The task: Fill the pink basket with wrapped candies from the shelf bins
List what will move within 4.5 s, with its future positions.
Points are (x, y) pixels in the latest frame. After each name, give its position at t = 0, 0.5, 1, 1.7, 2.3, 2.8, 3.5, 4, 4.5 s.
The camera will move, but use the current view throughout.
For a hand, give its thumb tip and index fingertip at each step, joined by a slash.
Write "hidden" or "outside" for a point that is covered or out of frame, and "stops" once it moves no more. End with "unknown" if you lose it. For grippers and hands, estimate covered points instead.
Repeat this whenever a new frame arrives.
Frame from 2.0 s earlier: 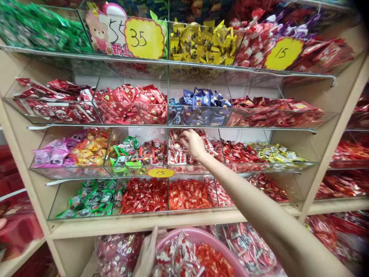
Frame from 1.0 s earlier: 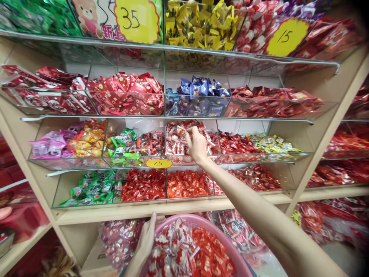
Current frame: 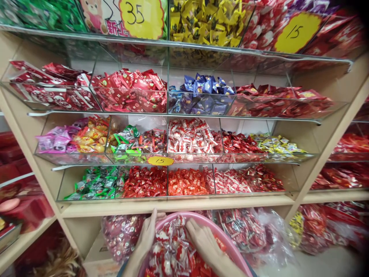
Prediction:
pink plastic basket: (191, 250) (191, 249) (193, 245) (192, 252) (191, 255) (191, 258) stops
small red wrapped candy: hidden hidden hidden hidden hidden hidden (206, 243) (206, 242) (205, 218)
right hand: (191, 228)/(187, 232) (191, 235)/(185, 238) (187, 238)/(186, 240) (182, 232)/(187, 239) (195, 240)/(190, 238) (202, 245)/(196, 241) (210, 251)/(205, 245) (209, 255)/(206, 254) (207, 234)/(203, 234)

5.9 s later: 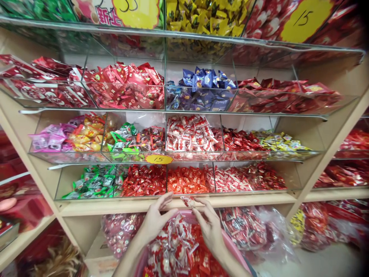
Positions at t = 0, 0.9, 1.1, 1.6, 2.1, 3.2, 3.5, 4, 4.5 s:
red and white wrapped candy: hidden hidden hidden hidden hidden (199, 131) (204, 124) (186, 208) (182, 218)
left hand: (177, 209)/(174, 194) (179, 191)/(179, 188) (177, 189)/(176, 187) (178, 193)/(177, 188) (164, 204)/(161, 206) (154, 218)/(156, 217) stops
right hand: (196, 211)/(191, 211) (202, 214)/(198, 207) (204, 216)/(199, 210) (203, 216)/(197, 210) (211, 200)/(205, 193) (200, 135)/(202, 137) (205, 125)/(206, 126) (193, 201)/(193, 207) (180, 212)/(185, 215)

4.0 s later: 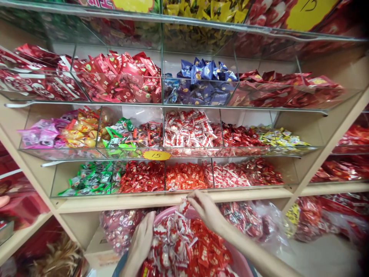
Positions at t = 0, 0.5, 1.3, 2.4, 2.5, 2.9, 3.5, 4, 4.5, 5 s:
pink plastic basket: (189, 246) (188, 243) (190, 235) (189, 241) (189, 242) (190, 240) (189, 251) (189, 254) (189, 249) (190, 248)
red and white wrapped candy: (184, 205) (180, 214) hidden hidden hidden hidden hidden hidden hidden hidden
red and white wrapped candy: hidden hidden hidden (214, 131) (214, 132) (215, 130) (181, 212) (178, 232) hidden hidden
right hand: (191, 197)/(191, 203) (178, 208)/(183, 211) (212, 142)/(211, 144) (217, 125)/(218, 129) (217, 125)/(217, 129) (220, 125)/(220, 130) (187, 209)/(187, 214) (182, 243)/(181, 248) (180, 241)/(179, 246) (179, 233)/(179, 239)

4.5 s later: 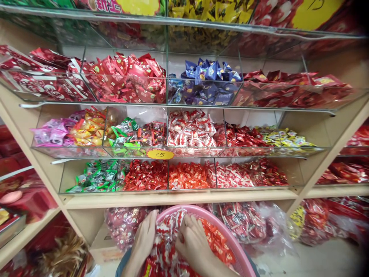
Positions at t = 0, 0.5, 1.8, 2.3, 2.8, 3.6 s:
pink plastic basket: (192, 246) (192, 246) (190, 227) (189, 228) (189, 225) (191, 253)
red and white wrapped candy: hidden hidden hidden (207, 120) (207, 119) (188, 224)
left hand: (155, 213)/(158, 211) (155, 213)/(158, 212) (156, 227)/(156, 213) (154, 217)/(156, 212) (155, 217)/(158, 210) (153, 209)/(158, 210)
right hand: (183, 238)/(182, 243) (182, 231)/(182, 236) (211, 123)/(208, 121) (214, 118)/(209, 118) (216, 117)/(212, 120) (197, 223)/(195, 227)

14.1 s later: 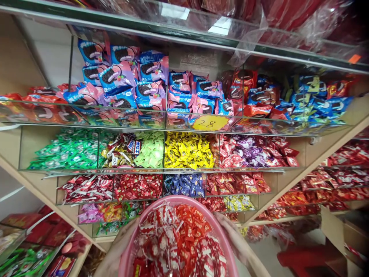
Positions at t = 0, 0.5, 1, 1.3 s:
blue wrapped candy: hidden (190, 191) (184, 226) (187, 263)
right hand: (218, 217)/(214, 210) (190, 190)/(188, 193) (191, 218)/(192, 225) (190, 249)/(188, 254)

